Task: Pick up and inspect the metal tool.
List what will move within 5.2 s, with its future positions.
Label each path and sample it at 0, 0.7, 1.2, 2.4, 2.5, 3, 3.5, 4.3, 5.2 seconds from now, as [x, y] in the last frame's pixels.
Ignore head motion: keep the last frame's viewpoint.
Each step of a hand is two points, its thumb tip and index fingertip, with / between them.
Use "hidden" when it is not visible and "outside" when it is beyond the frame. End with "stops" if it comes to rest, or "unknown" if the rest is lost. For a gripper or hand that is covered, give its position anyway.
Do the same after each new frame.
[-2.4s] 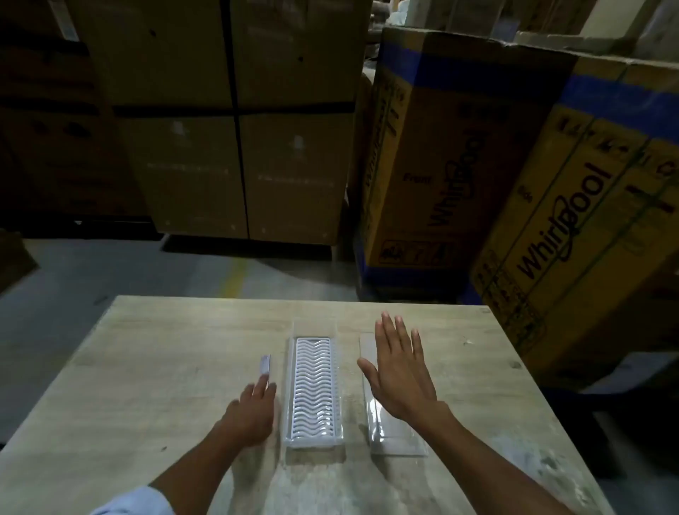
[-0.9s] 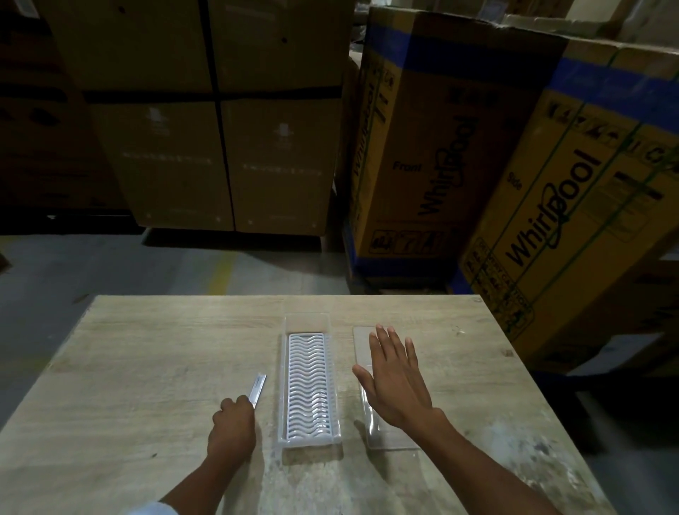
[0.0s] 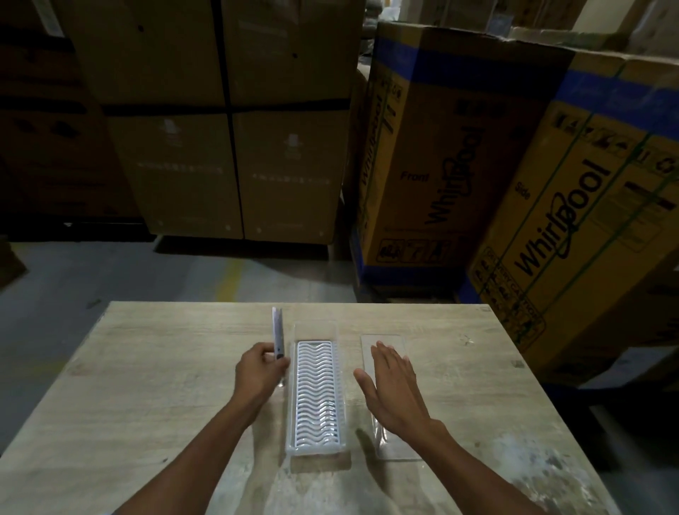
metal utility knife: [279, 345] [339, 331] [342, 339] [357, 334] stops
left hand: [288, 361]/[282, 353] [343, 332]/[340, 349] [338, 329]/[346, 354] [346, 371]/[354, 364] [347, 370]/[354, 363] [347, 373]/[356, 365] stops
right hand: [360, 367]/[372, 345] [343, 333]/[339, 317] [343, 350]/[340, 328] [358, 336]/[367, 289] [360, 332]/[368, 286] [364, 326]/[372, 280] [364, 328]/[369, 283] [361, 332]/[368, 290] [363, 333]/[370, 290]

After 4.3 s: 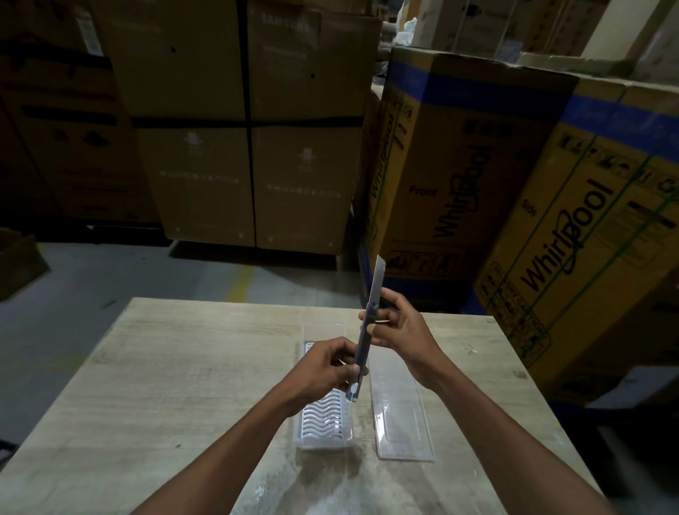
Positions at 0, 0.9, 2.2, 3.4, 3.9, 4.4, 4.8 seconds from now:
metal utility knife: [366, 329] [366, 331] [367, 329] [365, 329] [363, 335] [361, 338] [359, 342]
left hand: [356, 367]/[363, 360] [355, 371]/[362, 364] [354, 367]/[362, 360] [355, 351]/[359, 356] [359, 301]/[362, 300] [359, 305]/[362, 300] [356, 310]/[358, 304]
right hand: [369, 330]/[376, 291] [371, 331]/[378, 292] [371, 330]/[381, 289] [371, 330]/[381, 289] [367, 335]/[374, 290] [363, 338]/[370, 291] [358, 341]/[370, 284]

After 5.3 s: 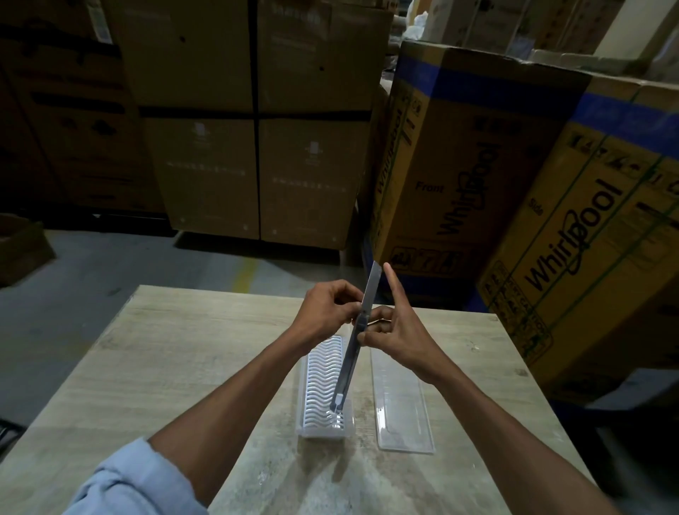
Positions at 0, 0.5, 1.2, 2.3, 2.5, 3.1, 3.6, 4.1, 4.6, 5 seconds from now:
left hand: [360, 305]/[363, 300] [358, 306]/[360, 302] [358, 335]/[359, 326] [358, 339]/[368, 318] [358, 337]/[367, 315] [358, 324]/[368, 316] [363, 314]/[368, 303] [356, 309]/[366, 309] [351, 309]/[358, 307] [352, 312]/[358, 310]
right hand: [357, 334]/[385, 263] [354, 337]/[379, 263] [354, 330]/[387, 260] [363, 332]/[387, 261] [361, 330]/[382, 263] [358, 336]/[379, 268] [358, 336]/[384, 273] [356, 349]/[375, 283] [349, 361]/[370, 295] [350, 364]/[372, 298]

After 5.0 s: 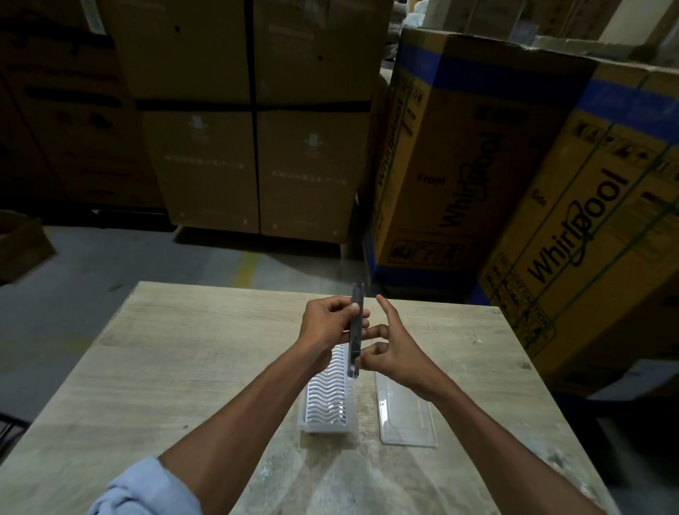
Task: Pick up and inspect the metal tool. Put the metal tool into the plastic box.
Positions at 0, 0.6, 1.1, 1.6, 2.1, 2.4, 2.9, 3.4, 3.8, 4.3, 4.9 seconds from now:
metal utility knife: [355, 329] [352, 332] [352, 330] [348, 334] [345, 349] [338, 368] [327, 379] [325, 375] [324, 374] [325, 383] [325, 383]
clear plastic lid: [402, 388] [402, 388] [402, 388] [402, 388] [402, 388] [402, 388] [402, 388] [402, 388] [402, 388] [401, 385] [388, 357]
left hand: [354, 307]/[360, 306] [348, 310]/[356, 309] [349, 310]/[354, 310] [346, 314]/[351, 316] [317, 313]/[312, 308] [315, 320]/[294, 301] [301, 345]/[285, 324] [287, 351]/[276, 332] [292, 358]/[283, 341] [305, 365]/[296, 346] [316, 376]/[307, 352]
right hand: [352, 360]/[374, 293] [365, 331]/[383, 312] [344, 349]/[356, 347] [340, 350]/[350, 347] [339, 361]/[345, 359] [329, 376]/[339, 369] [329, 389]/[330, 382] [329, 395]/[326, 384] [332, 366]/[335, 364] [364, 420]/[383, 404] [407, 357]/[414, 345]

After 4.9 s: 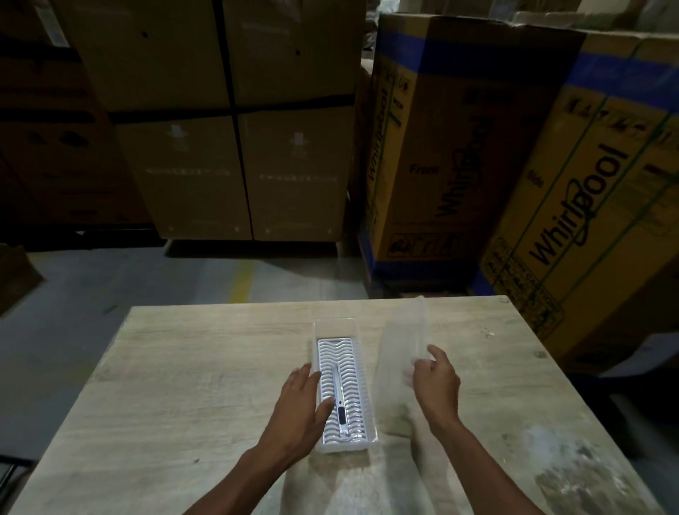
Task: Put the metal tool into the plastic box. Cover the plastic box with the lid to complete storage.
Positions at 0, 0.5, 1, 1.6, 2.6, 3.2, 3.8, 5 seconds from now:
clear plastic lid: [401, 361] [345, 366] [342, 377] stops
left hand: [331, 395]/[318, 369] [328, 364]/[315, 364] [333, 385]/[319, 372] [334, 396]/[322, 387] [317, 445]/[313, 418] [322, 435]/[317, 375] [318, 419]/[319, 373] [319, 423]/[320, 361]
right hand: [423, 363]/[429, 348] [375, 376]/[376, 361] [370, 396]/[374, 380] [378, 415]/[372, 423] [371, 428]/[374, 417] [366, 428]/[360, 388] [359, 445]/[360, 390] [360, 410]/[359, 354]

